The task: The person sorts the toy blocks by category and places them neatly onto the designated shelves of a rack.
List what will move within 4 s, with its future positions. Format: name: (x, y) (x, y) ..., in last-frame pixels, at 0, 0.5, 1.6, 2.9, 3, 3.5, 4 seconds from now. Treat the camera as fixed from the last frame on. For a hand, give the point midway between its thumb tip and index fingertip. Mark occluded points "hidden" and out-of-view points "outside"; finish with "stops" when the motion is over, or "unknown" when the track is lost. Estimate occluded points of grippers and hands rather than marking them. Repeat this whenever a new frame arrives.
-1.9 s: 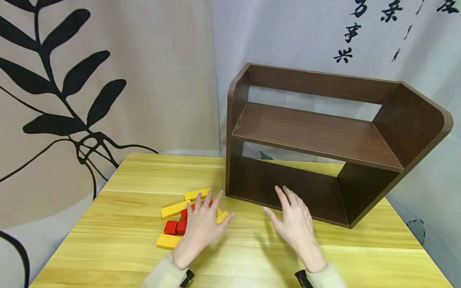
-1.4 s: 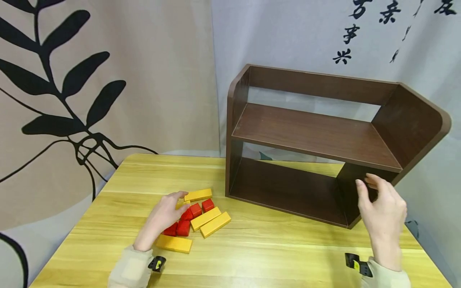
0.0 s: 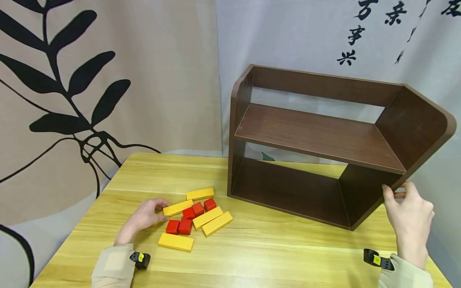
yellow rectangular block: (178, 208) (180, 206) (219, 176) (322, 143) (327, 144) (339, 147) (340, 145)
left hand: (166, 213) (168, 209) (205, 182) (307, 150) (312, 150) (329, 156) (339, 161)

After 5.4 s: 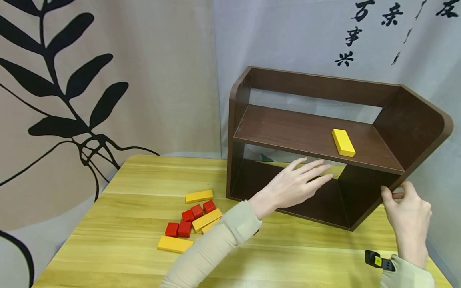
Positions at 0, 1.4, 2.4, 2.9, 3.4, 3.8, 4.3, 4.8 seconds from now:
yellow rectangular block: (210, 228) (218, 224) (225, 229) (230, 221) (245, 202) (265, 185) (292, 159) (309, 145)
left hand: (320, 179) (219, 223) (219, 230) (223, 221) (237, 203) (256, 187) (280, 162) (297, 150)

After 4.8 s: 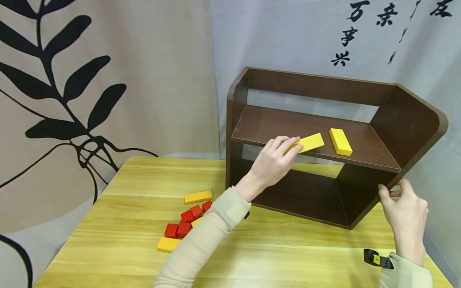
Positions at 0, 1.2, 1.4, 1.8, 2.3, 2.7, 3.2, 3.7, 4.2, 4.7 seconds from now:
yellow rectangular block: (306, 144) (315, 138) (319, 138) stops
yellow rectangular block: (197, 222) (197, 222) (197, 222) (197, 222) (197, 222) (197, 222) (197, 222) (208, 219) (209, 217) (212, 221)
left hand: (294, 150) (313, 157) (315, 158) (317, 162) (306, 173) (272, 192) (229, 205) (212, 213) (210, 222) (210, 223)

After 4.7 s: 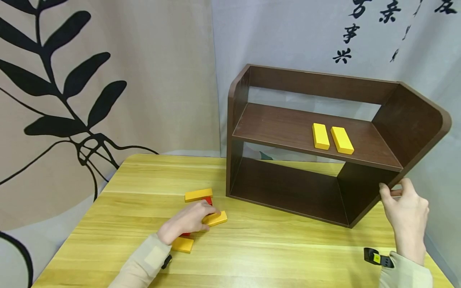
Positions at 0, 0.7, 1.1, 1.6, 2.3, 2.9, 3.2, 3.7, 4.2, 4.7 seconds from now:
yellow rectangular block: (213, 219) (216, 220) (220, 216) (228, 205) (253, 184) (278, 152) (282, 145) (288, 142) (291, 141) (292, 139)
left hand: (211, 221) (212, 221) (216, 217) (222, 207) (246, 188) (269, 157) (273, 150) (278, 148) (281, 146) (283, 149)

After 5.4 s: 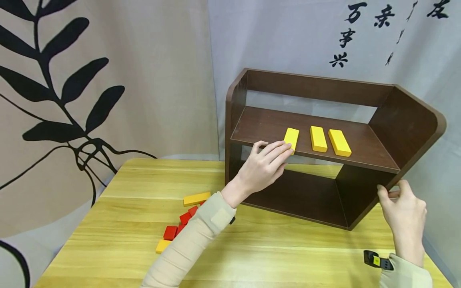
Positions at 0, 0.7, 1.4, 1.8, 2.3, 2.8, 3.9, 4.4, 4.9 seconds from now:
left hand: (285, 156) (294, 155) (270, 176) (245, 186) (220, 188) (197, 191) (191, 199) (192, 196) (193, 193)

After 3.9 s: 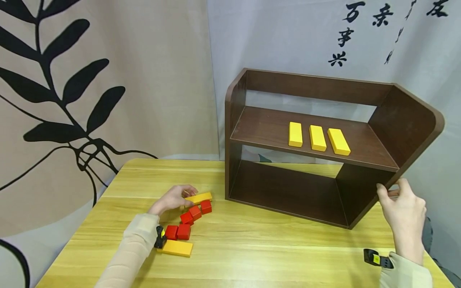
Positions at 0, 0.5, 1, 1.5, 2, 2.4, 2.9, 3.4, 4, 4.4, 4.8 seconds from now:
yellow rectangular block: (198, 198) (199, 196) (199, 194) (201, 189) (212, 184) (224, 177) (239, 155) (255, 143) (269, 141) (272, 138) (274, 136)
left hand: (191, 198) (192, 195) (193, 193) (196, 188) (205, 184) (217, 177) (230, 157) (246, 146) (260, 149) (266, 148) (269, 152)

